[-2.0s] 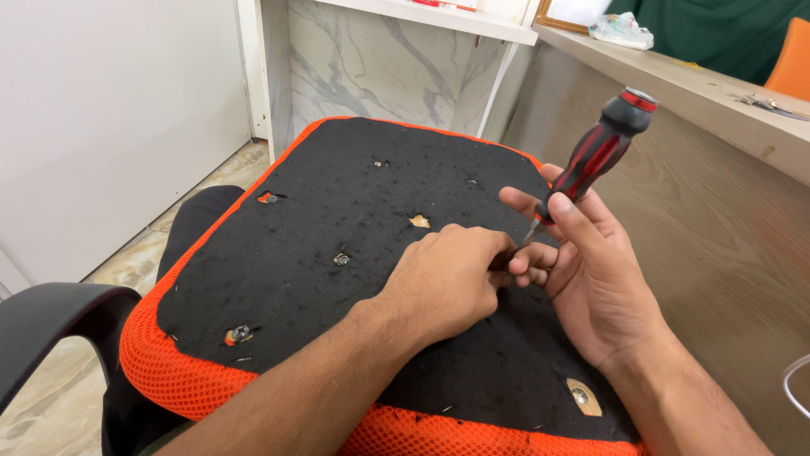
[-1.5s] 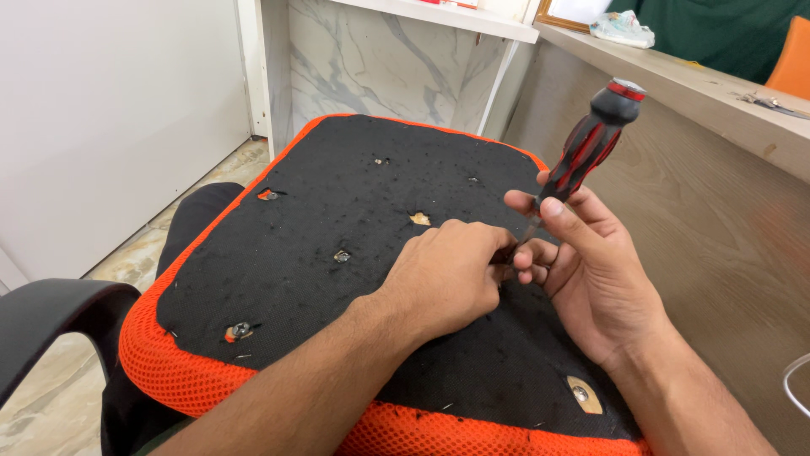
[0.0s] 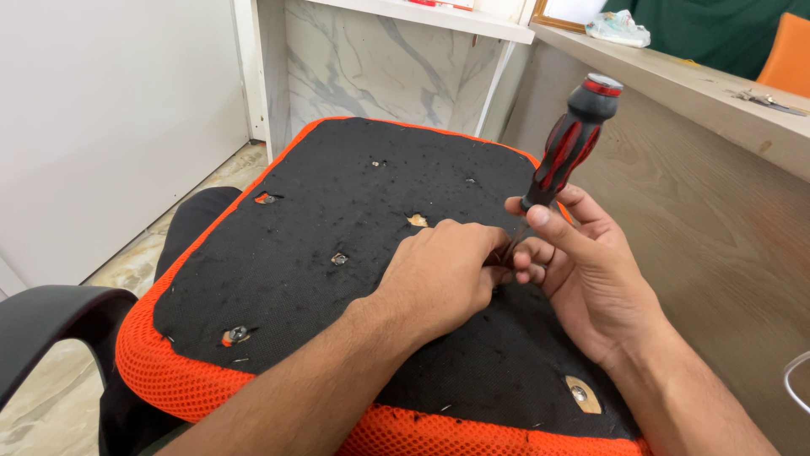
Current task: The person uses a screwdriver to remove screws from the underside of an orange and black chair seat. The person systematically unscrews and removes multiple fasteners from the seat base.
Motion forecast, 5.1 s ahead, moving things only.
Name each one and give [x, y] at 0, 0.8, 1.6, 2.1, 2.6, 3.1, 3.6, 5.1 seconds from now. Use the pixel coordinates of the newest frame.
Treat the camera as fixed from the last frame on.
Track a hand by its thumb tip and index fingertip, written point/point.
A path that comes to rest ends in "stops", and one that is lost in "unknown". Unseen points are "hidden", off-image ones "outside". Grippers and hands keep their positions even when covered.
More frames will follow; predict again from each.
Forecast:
red and black screwdriver: [557, 167] [568, 168] [567, 166] [571, 165] [583, 170] [558, 167] [569, 169] [557, 160]
left hand: [503, 274]/[498, 273] [497, 283]/[497, 272] [497, 282]/[502, 269] [504, 285]/[504, 270] [504, 290]/[501, 274] [500, 291]/[499, 272] [504, 282]/[501, 269] [502, 276]/[513, 263]
right hand: [538, 210]/[533, 192] [534, 206]/[534, 189] [547, 209]/[535, 190] [554, 201]/[545, 193] [549, 203]/[545, 182] [547, 209]/[539, 192] [545, 204]/[539, 188] [549, 202]/[531, 193]

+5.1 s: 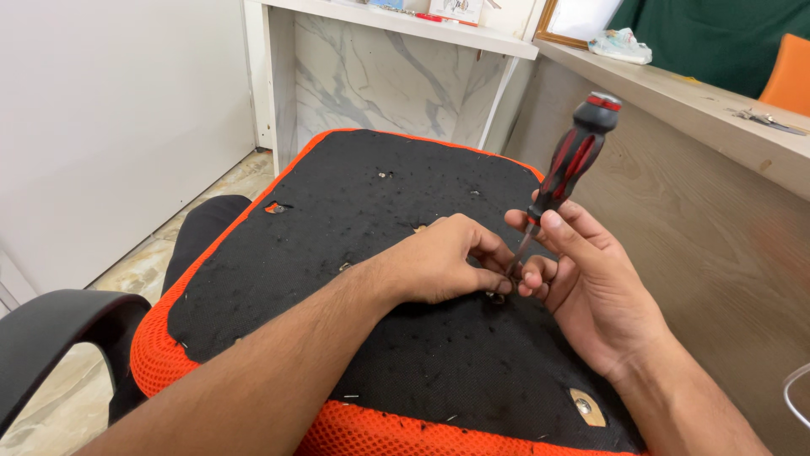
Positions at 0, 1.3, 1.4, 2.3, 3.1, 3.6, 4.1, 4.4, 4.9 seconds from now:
red and black screwdriver: [562, 180] [583, 188] [571, 186] [562, 183] [556, 183] [552, 182] [581, 192] [585, 194] [573, 189]
left hand: [507, 292]/[517, 279] [507, 296]/[511, 284] [508, 297]/[505, 287] stops
right hand: [553, 220]/[536, 211] [563, 212]/[536, 202] [578, 208]/[539, 204] [551, 221]/[540, 218] [559, 217]/[540, 214] [563, 219]/[538, 210] [553, 224]/[536, 207] [579, 209]/[540, 201] [566, 215]/[534, 204]

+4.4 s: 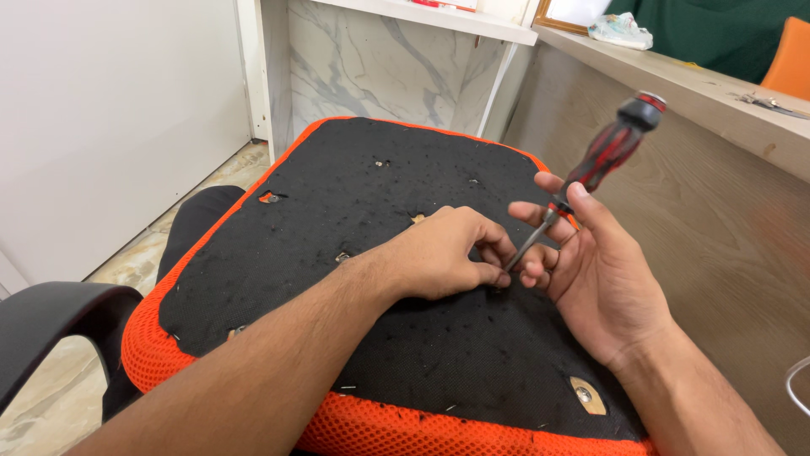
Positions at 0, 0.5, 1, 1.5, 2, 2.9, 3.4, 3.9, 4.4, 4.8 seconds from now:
red and black screwdriver: [587, 175] [575, 170] [579, 177] [601, 185] [648, 183] [697, 203] [721, 207] [721, 237] [708, 239] [691, 191]
left hand: [501, 283]/[508, 268] [499, 290]/[504, 273] [497, 291]/[503, 270] [492, 284]/[498, 271] [504, 295]/[510, 269] [526, 296]/[508, 264] [579, 294]/[559, 252] [580, 298]/[568, 251] [569, 262]/[573, 258] [575, 269]/[578, 257]
right hand: [581, 191]/[541, 184] [568, 196]/[534, 187] [536, 219]/[531, 184] [549, 200]/[510, 206] [592, 189]/[556, 199] [645, 192]/[606, 214] [673, 190]/[627, 214] [654, 220]/[632, 225] [657, 210]/[632, 219] [627, 191]/[612, 202]

